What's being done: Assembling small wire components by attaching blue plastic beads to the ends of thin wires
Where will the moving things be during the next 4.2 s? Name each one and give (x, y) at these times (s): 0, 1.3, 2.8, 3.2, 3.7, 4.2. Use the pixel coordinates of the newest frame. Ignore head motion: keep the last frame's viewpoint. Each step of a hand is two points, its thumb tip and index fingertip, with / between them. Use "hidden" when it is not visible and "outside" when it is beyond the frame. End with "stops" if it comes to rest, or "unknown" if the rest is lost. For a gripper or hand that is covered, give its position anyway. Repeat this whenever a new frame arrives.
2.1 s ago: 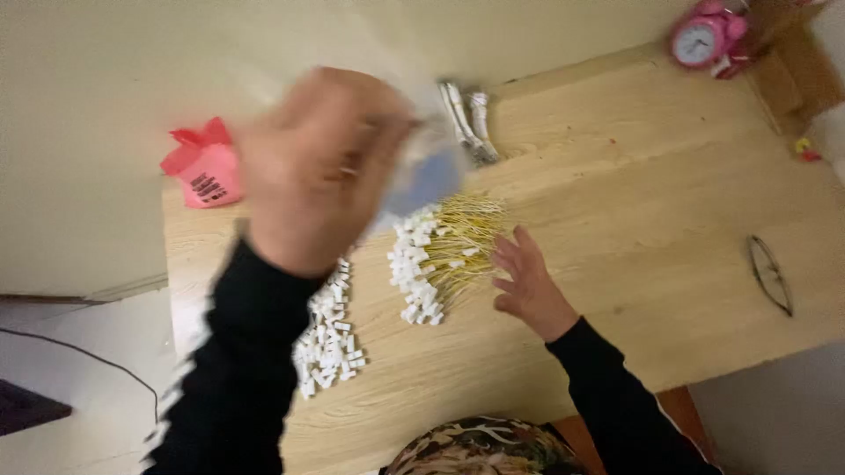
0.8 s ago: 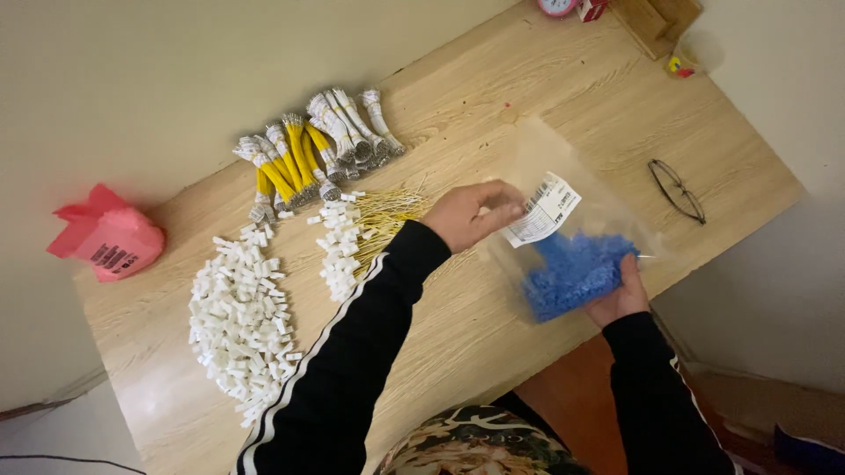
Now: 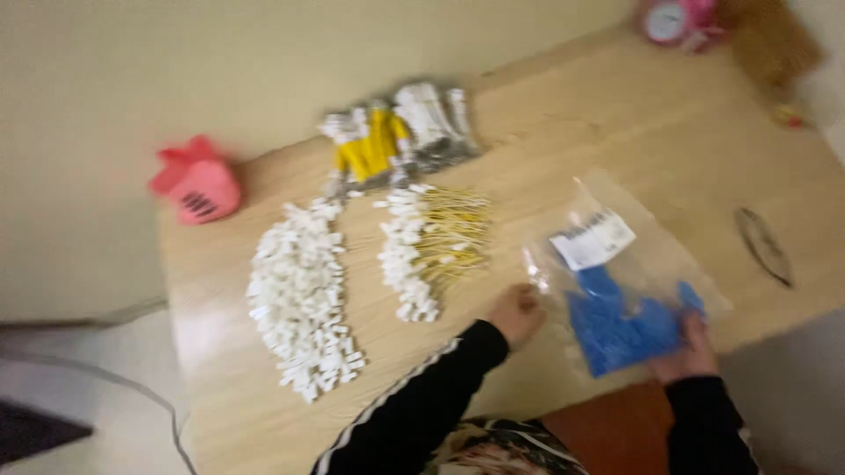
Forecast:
clear plastic bag of blue beads: (618, 290) (607, 285) (616, 292) (603, 298) stops
left hand: (541, 314)/(533, 290) (545, 298)/(529, 302) (547, 286)/(529, 246) (571, 284)/(537, 284) (584, 276)/(570, 290) (580, 289)/(574, 293)
right hand: (685, 308)/(679, 293) (695, 300)/(660, 292) (677, 302)/(736, 301) (597, 257)/(659, 219) (592, 260)/(605, 257) (596, 257)/(612, 257)

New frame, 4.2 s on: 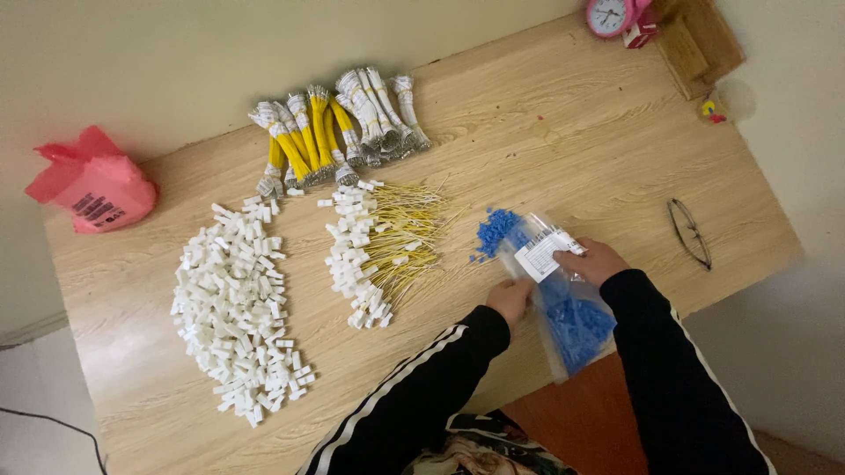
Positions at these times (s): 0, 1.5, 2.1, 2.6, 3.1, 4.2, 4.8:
clear plastic bag of blue beads: (561, 297) (569, 303) (624, 255) (579, 82) (499, 49) (491, 50) (491, 62)
left hand: (537, 284)/(531, 288) (558, 293)/(543, 294) (599, 288)/(574, 240) (391, 264)/(368, 237) (348, 304)/(332, 285) (385, 297)/(375, 276) (381, 283)/(379, 264)
right hand: (551, 254)/(565, 252) (583, 279)/(586, 273) (635, 260)/(630, 244) (627, 61)/(634, 77) outside outside (487, 144)/(487, 143)

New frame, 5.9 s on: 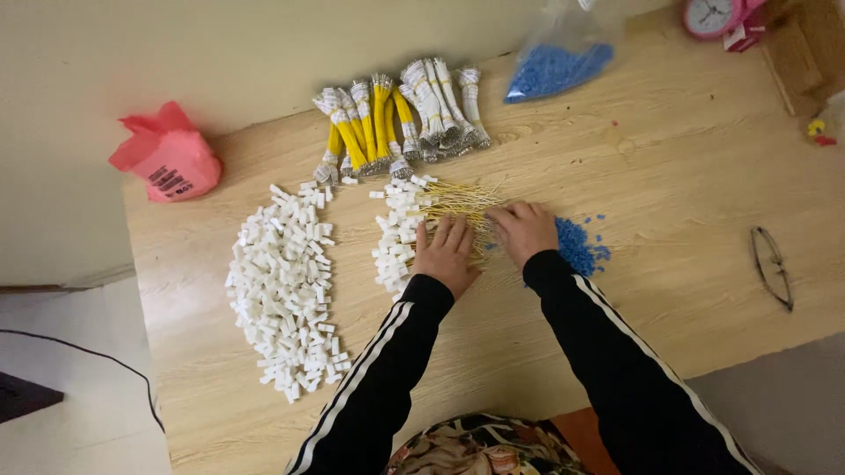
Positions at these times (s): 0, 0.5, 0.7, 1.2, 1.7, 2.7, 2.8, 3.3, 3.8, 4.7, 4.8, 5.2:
pile of yellow wires with white connectors: (430, 227) (416, 232) (411, 236) (409, 243) (409, 243) (409, 243) (409, 243) (409, 243) (409, 243) (413, 258) (414, 265) (414, 313)
left hand: (481, 273)/(472, 231) (469, 276)/(455, 232) (464, 279)/(449, 234) (462, 280)/(447, 235) (462, 280)/(448, 235) (372, 248)/(366, 232) (390, 288)/(372, 258) (407, 314)/(394, 301) (392, 321)/(393, 309) (305, 282)/(313, 286) (297, 242)/(301, 242) (340, 235)/(345, 227)
right hand: (493, 226)/(487, 211) (515, 216)/(519, 207) (515, 234)/(514, 215) (481, 253)/(481, 243) (509, 235)/(510, 229) (487, 212)/(489, 206) (498, 222)/(502, 215) (446, 327)/(446, 321) (454, 285)/(455, 280) (401, 214)/(405, 213) (398, 226)/(403, 221) (401, 276)/(406, 271)

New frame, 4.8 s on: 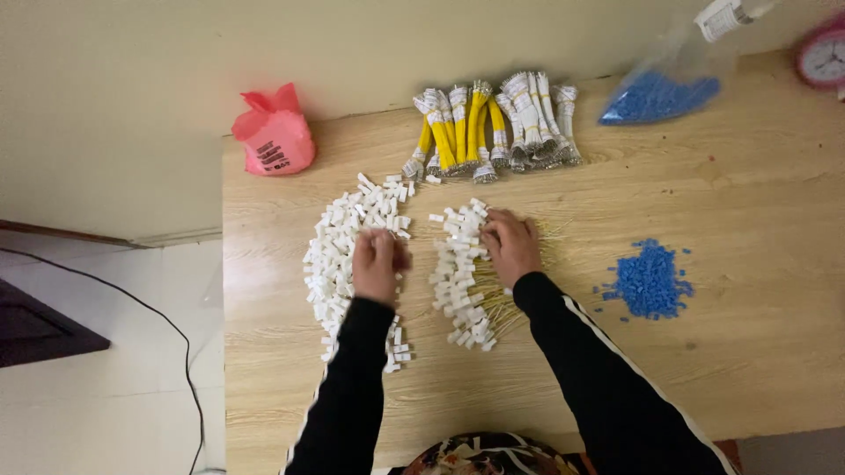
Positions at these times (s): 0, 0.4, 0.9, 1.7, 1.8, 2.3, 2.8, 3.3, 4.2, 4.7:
pile of yellow wires with white connectors: (488, 273) (482, 321) (491, 338) stops
thin wire with white connector: hidden hidden (453, 264) (482, 277) (484, 280) (488, 286) (487, 268) (449, 198) (461, 191) (461, 191)
small blue bead: hidden hidden hidden (496, 270) (493, 272) (493, 277) (489, 262) (451, 198) hidden hidden
left hand: (386, 233)/(389, 234) (422, 233)/(428, 226) (455, 272)/(450, 250) (475, 285)/(472, 267) (481, 289)/(476, 270) (490, 292)/(485, 276) (482, 269)/(479, 258) (448, 204)/(445, 194) (458, 258)/(462, 256) (480, 268)/(476, 252)
right hand: (480, 232)/(485, 229) (477, 282)/(482, 278) (505, 255)/(501, 245) (497, 278)/(496, 269) (495, 280)/(496, 269) (499, 283)/(496, 276) (498, 274)/(492, 260) (497, 268)/(499, 255) (595, 292)/(608, 286) (550, 270)/(560, 262)

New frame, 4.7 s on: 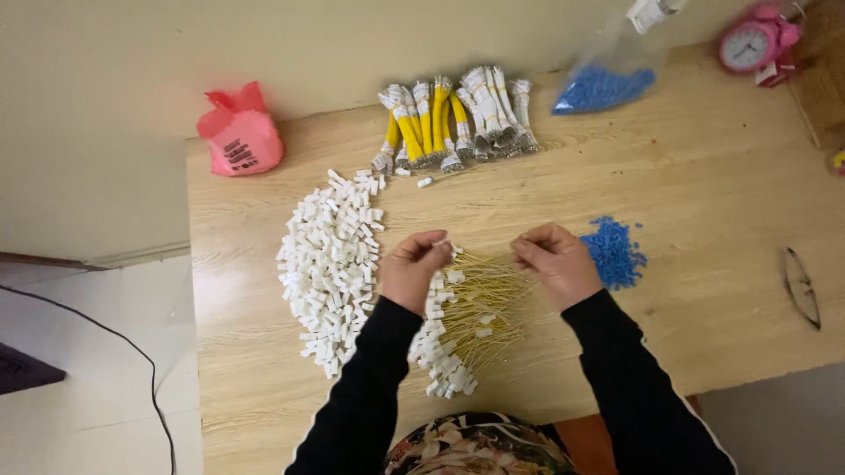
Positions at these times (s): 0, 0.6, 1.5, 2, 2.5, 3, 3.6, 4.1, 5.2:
pile of loose blue beads: (611, 253) (611, 253) (611, 253) (611, 253) (611, 253) (611, 253) (611, 253) (616, 249) (566, 240)
thin wire with white connector: (449, 247) (458, 243) (464, 244) (469, 242) (468, 241) (467, 226) (413, 189) stops
small blue bead: hidden (485, 240) (471, 236) (472, 236) (471, 235) (470, 223) hidden hidden hidden
left hand: (449, 247)/(445, 233) (450, 252)/(451, 238) (464, 254)/(459, 236) (468, 249)/(463, 237) (465, 250)/(460, 236) (461, 230)/(457, 219) (446, 235)/(450, 221) (461, 266)/(459, 259) (436, 263)/(434, 249)
right hand: (515, 247)/(523, 239) (490, 240)/(480, 229) (476, 242)/(474, 232) (475, 241)/(472, 230) (477, 241)/(472, 229) (480, 235)/(473, 219) (572, 253)/(577, 249) (565, 244)/(568, 241) (553, 214)/(555, 213)

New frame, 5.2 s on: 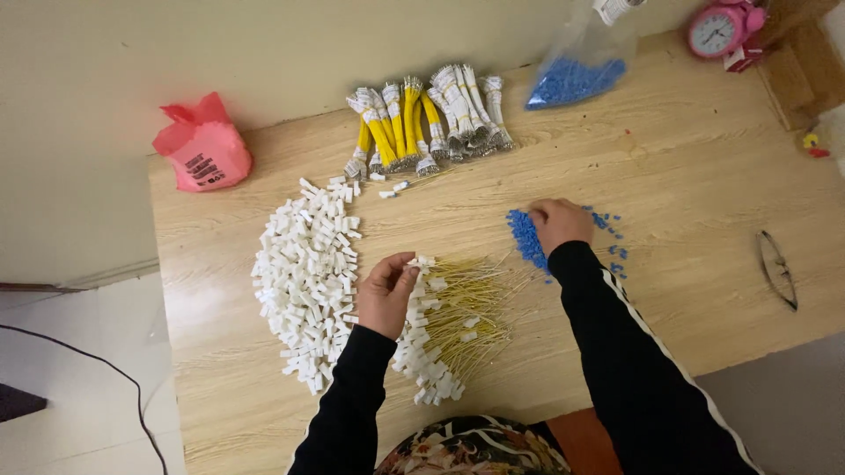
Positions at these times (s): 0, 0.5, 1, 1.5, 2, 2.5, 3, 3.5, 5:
thin wire with white connector: (420, 263) (426, 262) (422, 264) (408, 272) (423, 245) (418, 245) (423, 244) (434, 246) (389, 212)
left hand: (414, 270)/(411, 255) (428, 266)/(423, 251) (421, 268)/(418, 258) (403, 281)/(402, 274) (423, 250)/(419, 242) (422, 250)/(417, 239) (425, 249)/(422, 237) (439, 255)/(431, 244) (429, 263)/(430, 246)
right hand: (531, 210)/(534, 209) (507, 212)/(512, 214) (517, 215)/(522, 214) (511, 214)/(516, 204) (490, 217)/(494, 216) (438, 242)/(436, 236) (446, 239)/(444, 232) (446, 232)/(446, 233) (517, 206)/(524, 204)

